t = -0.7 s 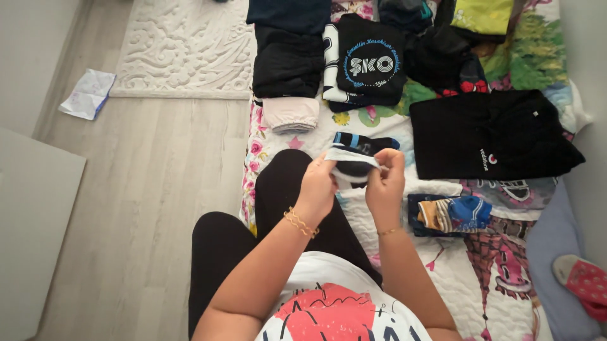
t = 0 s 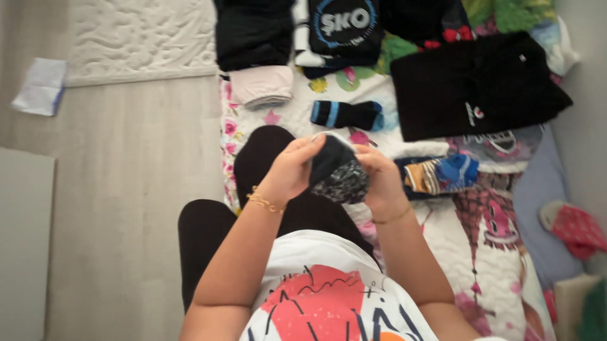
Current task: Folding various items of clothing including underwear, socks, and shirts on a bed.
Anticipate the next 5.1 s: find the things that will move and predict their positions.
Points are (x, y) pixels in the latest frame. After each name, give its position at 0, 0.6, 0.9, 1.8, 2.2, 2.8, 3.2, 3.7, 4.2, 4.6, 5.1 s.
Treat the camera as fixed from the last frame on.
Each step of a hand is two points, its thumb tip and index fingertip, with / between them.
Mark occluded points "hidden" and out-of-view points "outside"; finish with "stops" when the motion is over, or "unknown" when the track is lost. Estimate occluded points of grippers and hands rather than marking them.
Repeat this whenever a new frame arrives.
dark patterned sock bundle with white cuff: (338, 170) (350, 194) (346, 157) (377, 161) (353, 164) (338, 157) (358, 108) outside outside outside hidden
left hand: (320, 137)/(335, 144) (322, 203)/(331, 199) (335, 163)/(347, 147) (357, 189)/(363, 173) (330, 167)/(337, 152) (311, 138)/(313, 143) (329, 90)/(326, 94) (344, 123)/(338, 105) (343, 129)/(335, 124) (340, 130)/(334, 121) (339, 112)/(337, 107)
right hand: (359, 156)/(343, 146) (335, 162)/(333, 168) (381, 132)/(352, 132) (403, 147)/(397, 148) (383, 150)/(372, 156) (335, 173)/(339, 160) (355, 124)/(364, 111) outside outside/(417, 21) (465, 36)/(464, 41) (470, 163)/(462, 174)

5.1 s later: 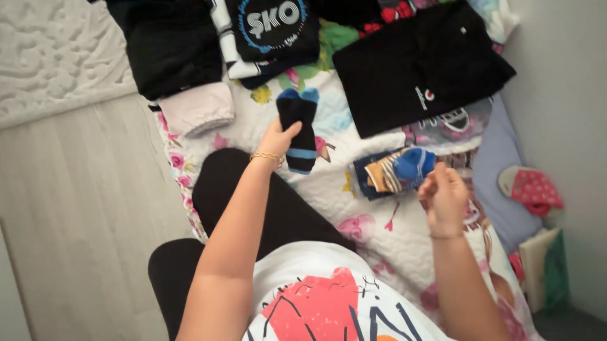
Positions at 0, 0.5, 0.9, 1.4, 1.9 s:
black socks with blue stripes and toes: (300, 130) (302, 142) (303, 146) (306, 150) (309, 156)
stack of blue, orange and navy socks: (394, 172) (394, 172) (394, 172) (386, 165) (385, 153)
left hand: (301, 125)/(298, 117) (304, 135)/(304, 129) (307, 141)/(306, 134) (309, 146)/(308, 139) (311, 155)/(309, 146)
right hand: (442, 166)/(435, 177) (418, 181)/(398, 179) (412, 193)/(389, 198) (398, 165)/(385, 160) (397, 149)/(388, 141)

